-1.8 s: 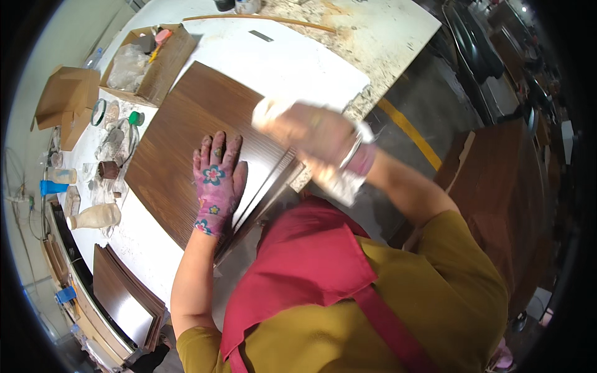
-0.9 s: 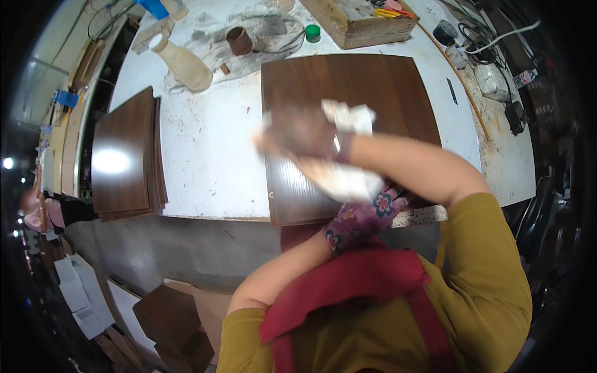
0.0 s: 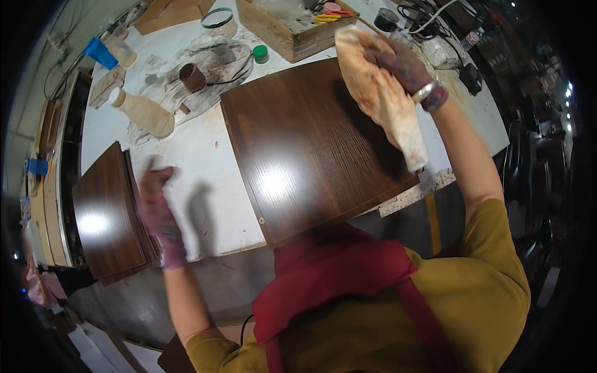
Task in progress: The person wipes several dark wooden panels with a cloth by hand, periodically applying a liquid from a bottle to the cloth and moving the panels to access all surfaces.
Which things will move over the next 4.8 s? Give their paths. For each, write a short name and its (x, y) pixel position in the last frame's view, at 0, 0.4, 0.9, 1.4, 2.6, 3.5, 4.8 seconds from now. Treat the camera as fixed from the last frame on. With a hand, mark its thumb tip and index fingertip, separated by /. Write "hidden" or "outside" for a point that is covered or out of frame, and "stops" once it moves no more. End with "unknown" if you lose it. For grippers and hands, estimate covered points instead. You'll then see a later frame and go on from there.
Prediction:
stained white cloth: (382, 93) (348, 158) (289, 165) (280, 182) (432, 139) (273, 131) (311, 170)
plastic bottle with white cap: (145, 114) (145, 116) (180, 128) (149, 139) (148, 116) stops
dark wooden panel: (312, 149) (312, 149) (312, 149) (312, 149) (312, 149) (301, 143) (324, 148)
left hand: (153, 176)/(154, 161) (140, 103)/(113, 99) (189, 141)/(193, 105) (186, 141)/(205, 114) (125, 118)/(115, 120) (226, 132)/(222, 121) (228, 136)/(227, 124)
right hand: (365, 54)/(355, 40) (321, 158)/(320, 130) (302, 152)/(285, 137) (262, 146)/(245, 147) (432, 125)/(425, 113) (237, 103)/(236, 100) (275, 168)/(264, 157)

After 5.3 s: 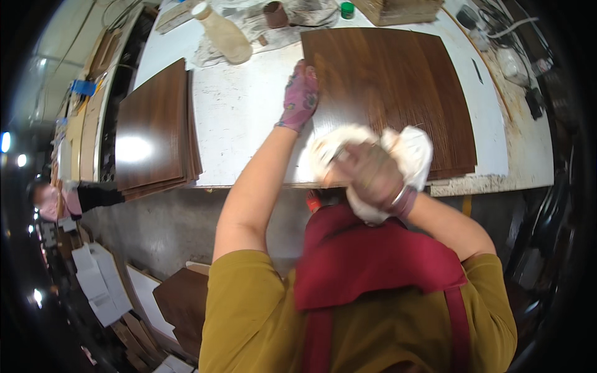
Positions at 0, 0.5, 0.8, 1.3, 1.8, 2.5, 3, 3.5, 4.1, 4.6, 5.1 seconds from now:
stained white cloth: (373, 163) (353, 170) (409, 162) (412, 156) (491, 189) (438, 70) (473, 149) (307, 142) (214, 161) (233, 178) (388, 193)
dark wooden panel: (384, 101) (396, 103) (386, 111) (406, 107) (415, 111) (413, 105) (394, 99) (373, 88) stops
dark wooden panel: (151, 131) (151, 131) (151, 131) (151, 131) (151, 131) (151, 131) (151, 131) (158, 140) (159, 141) (152, 160) (267, 139)
left hand: (311, 73)/(302, 63) (351, 86)/(353, 65) (352, 88)/(355, 64) (351, 89)/(358, 67) (362, 67)/(366, 46) (403, 43)/(391, 32) (391, 42)/(398, 31) (123, 173)/(115, 173) (134, 200)/(133, 201) (167, 253)/(150, 243) (191, 221)/(194, 210)
right hand: (348, 167)/(339, 158) (331, 189)/(324, 176) (389, 171)/(381, 152) (382, 148)/(381, 135) (506, 167)/(509, 160) (430, 43)/(430, 39) (461, 141)/(447, 123) (291, 110)/(283, 103) (184, 131)/(200, 129) (191, 161)/(193, 137) (366, 162)/(356, 130)

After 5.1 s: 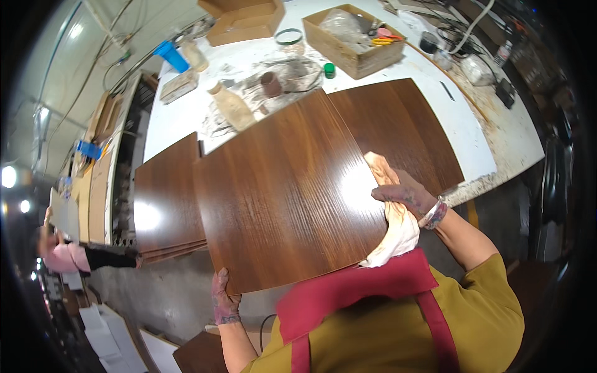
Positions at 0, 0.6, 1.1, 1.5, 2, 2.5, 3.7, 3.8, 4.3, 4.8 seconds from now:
stained white cloth: (394, 216) (363, 224) (380, 218) (424, 107) (364, 109) (358, 121) (512, 128) (506, 66) (399, 189) (454, 152)
dark wooden panel: (401, 131) (401, 131) (401, 131) (401, 131) (375, 131) (377, 127) (453, 127) (466, 112) (329, 153) (384, 141)
dark wooden panel: (285, 196) (223, 217) (239, 196) (271, 176) stops
left hand: (219, 276)/(221, 267) (179, 287)/(181, 280) (180, 248)/(185, 251) (201, 234)/(195, 226) (381, 208)/(388, 183) (381, 210)/(385, 185) (410, 174)/(404, 144) (417, 163)/(410, 133) (216, 148)/(219, 143) (286, 148)/(280, 145)
right hand: (372, 196)/(358, 174) (340, 219)/(338, 211) (379, 215)/(363, 195) (418, 90)/(416, 78) (336, 114)/(337, 112) (330, 128)/(330, 127) (487, 125)/(487, 117) (496, 109)/(494, 101) (392, 165)/(365, 153) (455, 130)/(448, 128)

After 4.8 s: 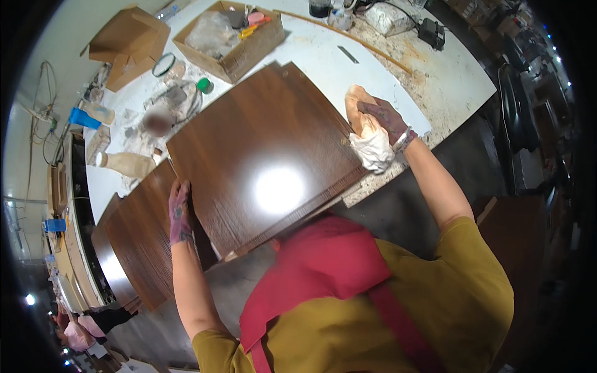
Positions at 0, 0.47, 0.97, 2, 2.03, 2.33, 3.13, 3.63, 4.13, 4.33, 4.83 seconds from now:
stained white cloth: (368, 131) (366, 131) (370, 132) (354, 74) (358, 77) (336, 97) (245, 150) (236, 157) (246, 181) stops
dark wooden panel: (261, 154) (267, 157) (275, 159) (276, 160) (275, 160) (272, 162) (274, 160) (269, 154) (272, 148) (275, 155) (277, 158)
left hand: (186, 182)/(185, 177) (196, 170)/(185, 164) (202, 181)/(190, 176) (203, 184)/(192, 175) (202, 183)/(192, 175) (202, 182)/(193, 174) (211, 191)/(199, 181) (205, 212)/(194, 188) (205, 157)/(198, 139) (216, 184)/(203, 168) (226, 222)/(216, 202)
right hand: (361, 105)/(355, 102) (351, 114)/(347, 105) (351, 124)/(351, 92) (328, 45)/(328, 42) (335, 44)/(337, 41) (315, 68)/(316, 61) (206, 153)/(208, 146) (204, 175)/(199, 155) (282, 219)/(268, 202) (293, 238)/(285, 215) (330, 215)/(326, 188)

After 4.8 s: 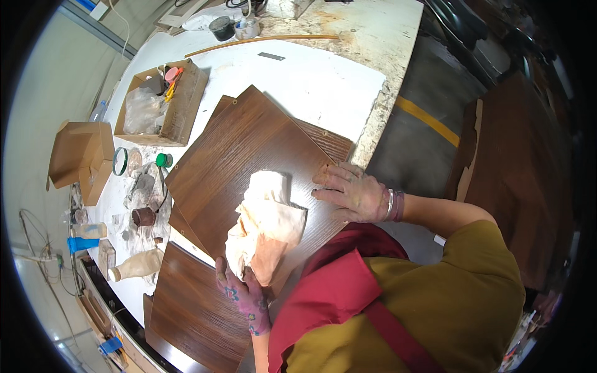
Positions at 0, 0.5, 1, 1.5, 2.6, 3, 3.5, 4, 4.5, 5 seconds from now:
stained white cloth: (264, 228) (264, 228) (276, 204) (266, 213) stops
dark wooden panel: (258, 191) (261, 183) (245, 180) stops
small brown filler stick: (158, 240) (158, 240) (158, 240) hidden hidden hidden hidden (131, 231) stops
left hand: (248, 272)/(229, 260) (225, 256)/(208, 243) (247, 214)/(233, 195) (161, 234)/(160, 231) (142, 228)/(126, 224) (140, 221)/(141, 219) (136, 224)/(139, 225) (132, 239)/(138, 238) (136, 235)/(139, 236) (140, 229)/(138, 229)
right hand: (335, 214)/(317, 193) (334, 171)/(313, 154) (294, 210)/(266, 192) (208, 231)/(192, 229) (169, 221)/(165, 220) (162, 212)/(166, 217) (149, 197)/(152, 192) (135, 216)/(137, 210) (131, 211)/(135, 206) (134, 205)/(137, 203)

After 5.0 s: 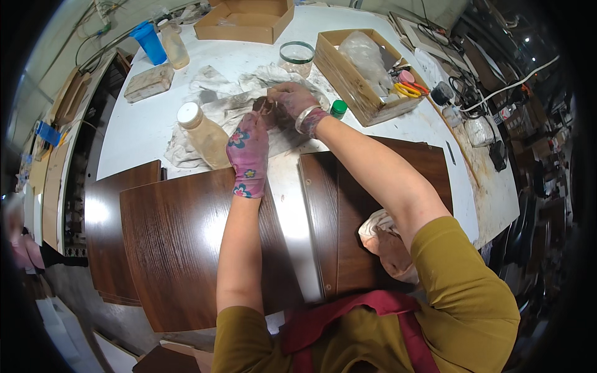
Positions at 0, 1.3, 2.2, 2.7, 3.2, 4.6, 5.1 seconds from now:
left hand: (257, 120)/(253, 116) (254, 132)/(257, 128) (257, 118)/(252, 119) (259, 111)/(253, 111) (265, 109)/(260, 107) (256, 112)/(242, 95) (380, 217)/(386, 196)
right hand: (268, 94)/(269, 96) (282, 99)/(280, 101) (269, 102)/(272, 97) (277, 106)/(280, 102) (270, 92)/(271, 92) (467, 184)/(465, 172) (450, 177)/(445, 173)

